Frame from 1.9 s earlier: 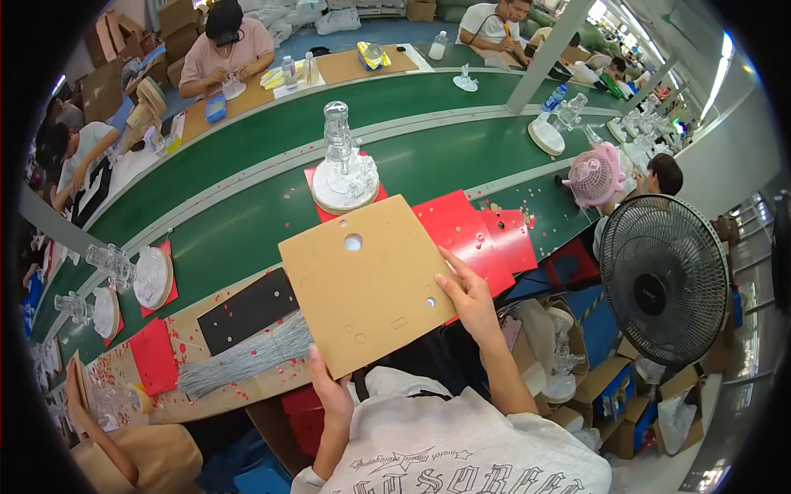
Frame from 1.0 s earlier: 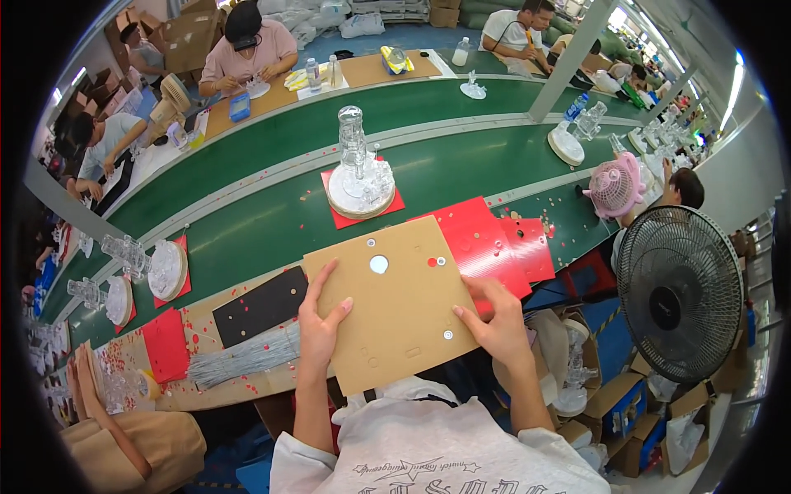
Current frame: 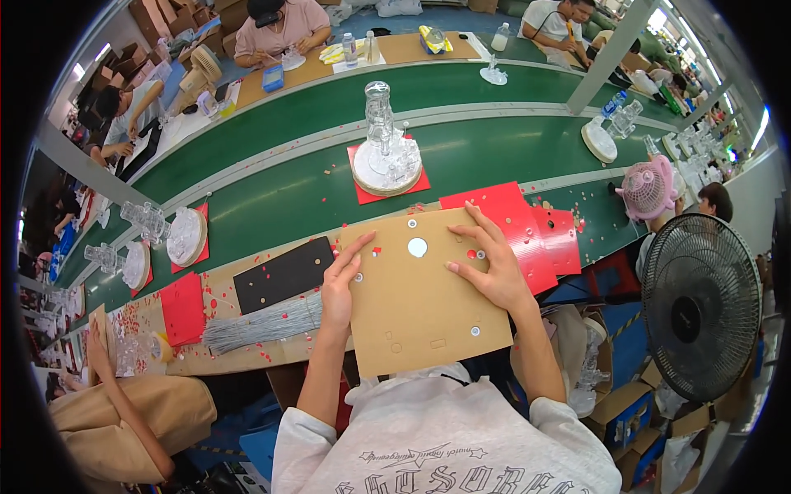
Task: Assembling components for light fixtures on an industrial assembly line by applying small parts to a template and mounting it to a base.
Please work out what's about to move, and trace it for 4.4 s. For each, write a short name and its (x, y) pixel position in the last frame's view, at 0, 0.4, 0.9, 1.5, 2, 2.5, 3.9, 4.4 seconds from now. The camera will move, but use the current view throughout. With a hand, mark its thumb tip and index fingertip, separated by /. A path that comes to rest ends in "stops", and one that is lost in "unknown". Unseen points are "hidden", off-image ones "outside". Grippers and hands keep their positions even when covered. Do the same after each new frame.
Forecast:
square cardboard template, tan with a red face: (426, 290) (425, 290) (429, 273) (428, 267) (418, 253) (415, 257) (417, 259) (417, 263)
left hand: (357, 255)/(371, 233) (344, 270)/(335, 239) (407, 340)/(401, 275) (403, 317)/(406, 266) (396, 289)/(405, 265) (392, 294)/(396, 268) (435, 339)/(437, 302) (436, 337)/(459, 300)
right hand: (451, 266)/(455, 230) (452, 266)/(463, 238) (485, 309)/(473, 284) (491, 293)/(479, 282) (452, 330)/(447, 329) (358, 335)/(359, 329) (696, 268)/(697, 250) (490, 293)/(475, 283)

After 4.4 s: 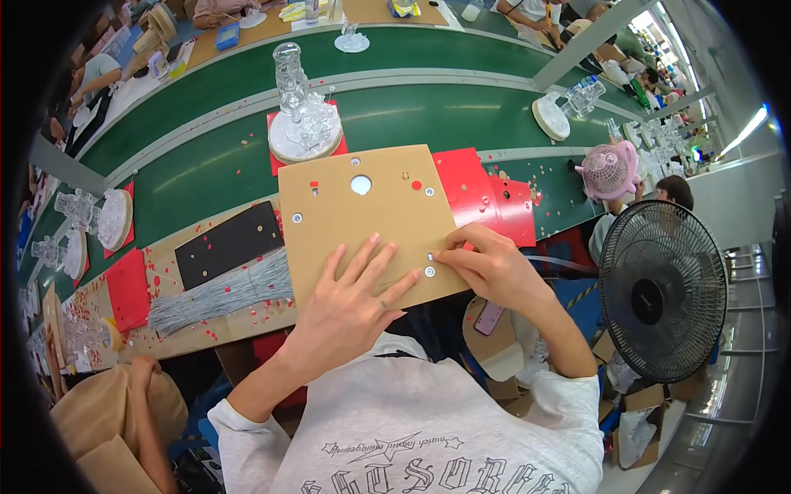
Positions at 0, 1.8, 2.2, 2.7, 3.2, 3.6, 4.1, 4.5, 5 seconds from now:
thin silver tie wire: (554, 261) (546, 236) (552, 230) (506, 239) (500, 244) (509, 243) (505, 258) (499, 254) (487, 252)
left hand: (394, 314)/(419, 273) (400, 308)/(413, 256) (423, 261)/(414, 252) (347, 271)/(327, 277) (326, 258)/(297, 209) (337, 278)/(294, 220) (343, 284)/(304, 220) (344, 284)/(309, 223) (341, 281)/(316, 224)
right hand: (452, 265)/(436, 254) (460, 267)/(443, 252) (426, 307)/(426, 238) (426, 294)/(420, 239) (383, 263)/(360, 257) (392, 271)/(357, 265) (397, 287)/(357, 270) (393, 292)/(357, 276) (403, 278)/(374, 260)

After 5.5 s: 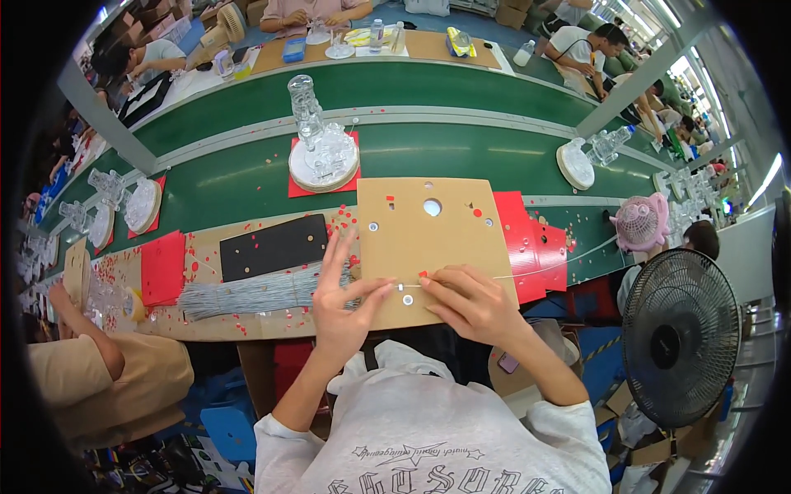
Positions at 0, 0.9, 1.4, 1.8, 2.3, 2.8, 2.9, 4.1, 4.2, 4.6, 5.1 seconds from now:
square cardboard template, tan with a red face: (434, 252) (427, 278) (426, 290) (434, 286) (441, 288) (447, 286) (447, 286) (467, 282) (467, 281) (469, 279) (483, 281)
thin silver tie wire: (525, 274) (514, 320) (545, 318) (542, 326) (549, 333) (549, 327) (549, 327) (553, 311) (553, 311) (547, 308) (544, 299)
left hand: (380, 283)/(379, 270) (371, 292)/(372, 243) (470, 308)/(475, 251) (456, 296)/(471, 251) (463, 293)/(484, 262) (468, 289)/(485, 263) (469, 289)/(485, 263) (487, 281)/(489, 246) (488, 275)/(489, 245) (494, 249)/(494, 244) (448, 242)/(442, 239)
right hand: (432, 310)/(427, 284) (548, 318)/(539, 311) (556, 217)/(546, 199) (514, 258)/(513, 245) (513, 285)/(504, 264) (515, 278)/(501, 257) (515, 278)/(502, 258) (518, 269)/(511, 255) (518, 271)/(512, 255) (511, 278)/(515, 257) (496, 255)/(496, 238)

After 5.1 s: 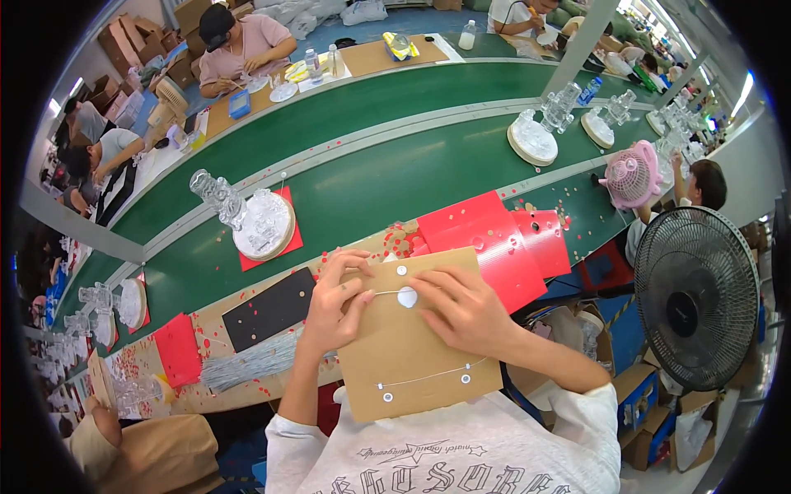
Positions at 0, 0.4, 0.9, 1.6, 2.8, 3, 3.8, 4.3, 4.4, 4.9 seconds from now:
square cardboard template, tan with a red face: (417, 335) (425, 331) (435, 330) (445, 327) (443, 314) (444, 308) (455, 306) (442, 294) (446, 302) (456, 313)
thin silver tie wire: (497, 338) (505, 313) (514, 306) (519, 304) (514, 309) (508, 305) (503, 300) (486, 320) (470, 342) (474, 360)
left hand: (371, 300)/(363, 300) (369, 308)/(339, 245) (378, 303)/(360, 255) (389, 305)/(374, 248) (381, 289)/(381, 290) (375, 284)/(377, 289) (386, 289)/(386, 294) (404, 308)/(379, 268) (401, 291)/(390, 263) (415, 278)/(416, 272)
right hand: (427, 301)/(418, 286) (415, 299)/(388, 293) (428, 315)/(404, 291) (436, 306)/(408, 289) (503, 326)/(514, 307) (497, 326)/(505, 302) (495, 313)/(499, 282) (426, 255)/(433, 212) (445, 262)/(463, 227) (463, 258)/(457, 252)

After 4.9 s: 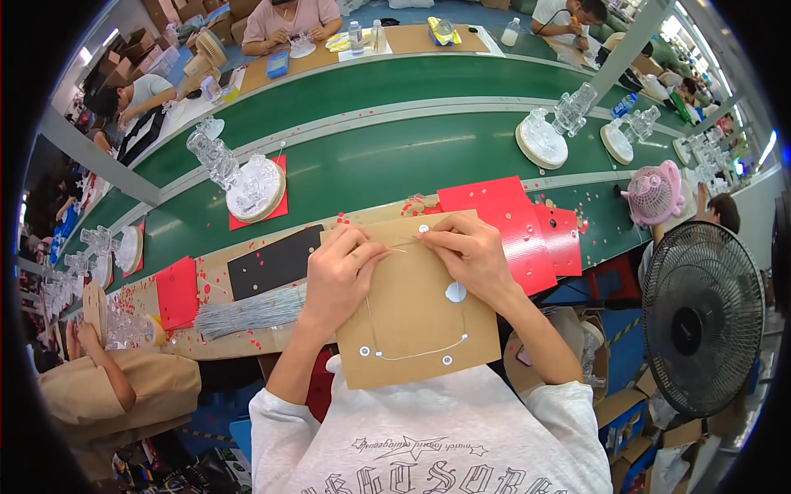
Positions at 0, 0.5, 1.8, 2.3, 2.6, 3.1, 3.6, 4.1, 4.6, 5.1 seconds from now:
square cardboard template, tan with a red face: (413, 300) (414, 312) (440, 285) (452, 273) (463, 284) (420, 305) (423, 305) (416, 306) (396, 289) (403, 264)
thin silver tie wire: (423, 354) (424, 364) (471, 334) (474, 329) (466, 341) (412, 356) (417, 354) (410, 354) (401, 343) (405, 312)
left hand: (375, 256)/(376, 249) (390, 265)/(391, 255) (415, 259)/(405, 254) (441, 259)/(430, 256) (458, 270)/(448, 265) (386, 257)/(399, 235) (389, 261)/(409, 240) (377, 280)/(401, 250) (373, 269)/(396, 239) (369, 221)/(377, 200)
right hand: (432, 243)/(424, 235) (422, 260)/(416, 254) (440, 243)/(435, 235) (437, 227)/(432, 226) (442, 236)/(441, 230) (421, 262)/(420, 246) (423, 253)/(425, 241) (413, 248)/(410, 220) (409, 245)/(405, 213) (426, 285)/(419, 256)

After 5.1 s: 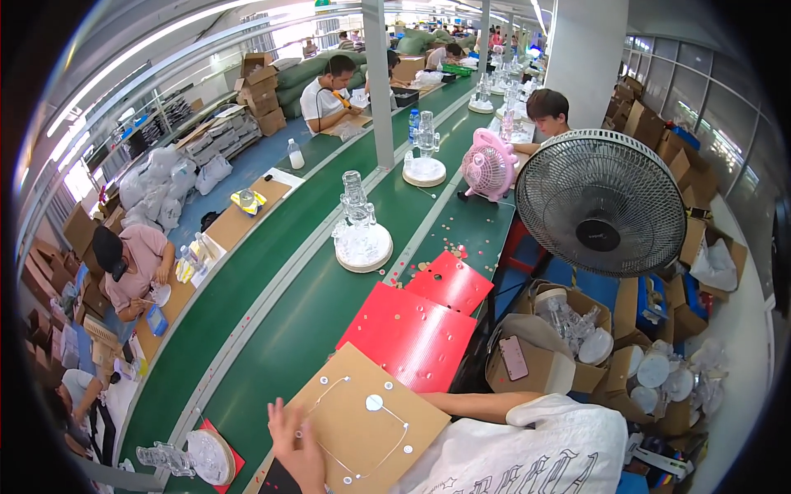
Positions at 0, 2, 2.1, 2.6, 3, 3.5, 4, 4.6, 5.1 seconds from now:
square cardboard template, tan with a red face: (358, 422) (285, 359) stops
clear tower light fixture with round white base: (361, 235) (317, 246) (304, 238) (324, 474) (326, 468) (352, 438) (377, 420) (373, 402) (363, 413)
left hand: (303, 424)/(295, 407) (298, 403)/(292, 396) (293, 390)/(300, 370) (256, 418)/(262, 384) outside/(270, 490) (334, 492)/(297, 471) (323, 435)/(321, 418) (325, 458)/(320, 431) (337, 480)/(300, 484)
right hand: (386, 423)/(363, 408) (299, 234)/(308, 210) (319, 246)/(323, 204) (426, 433)/(403, 415) (387, 435)/(372, 420) (403, 443)/(378, 429) (416, 470)/(378, 441) (398, 463)/(356, 449) (400, 466)/(362, 458)

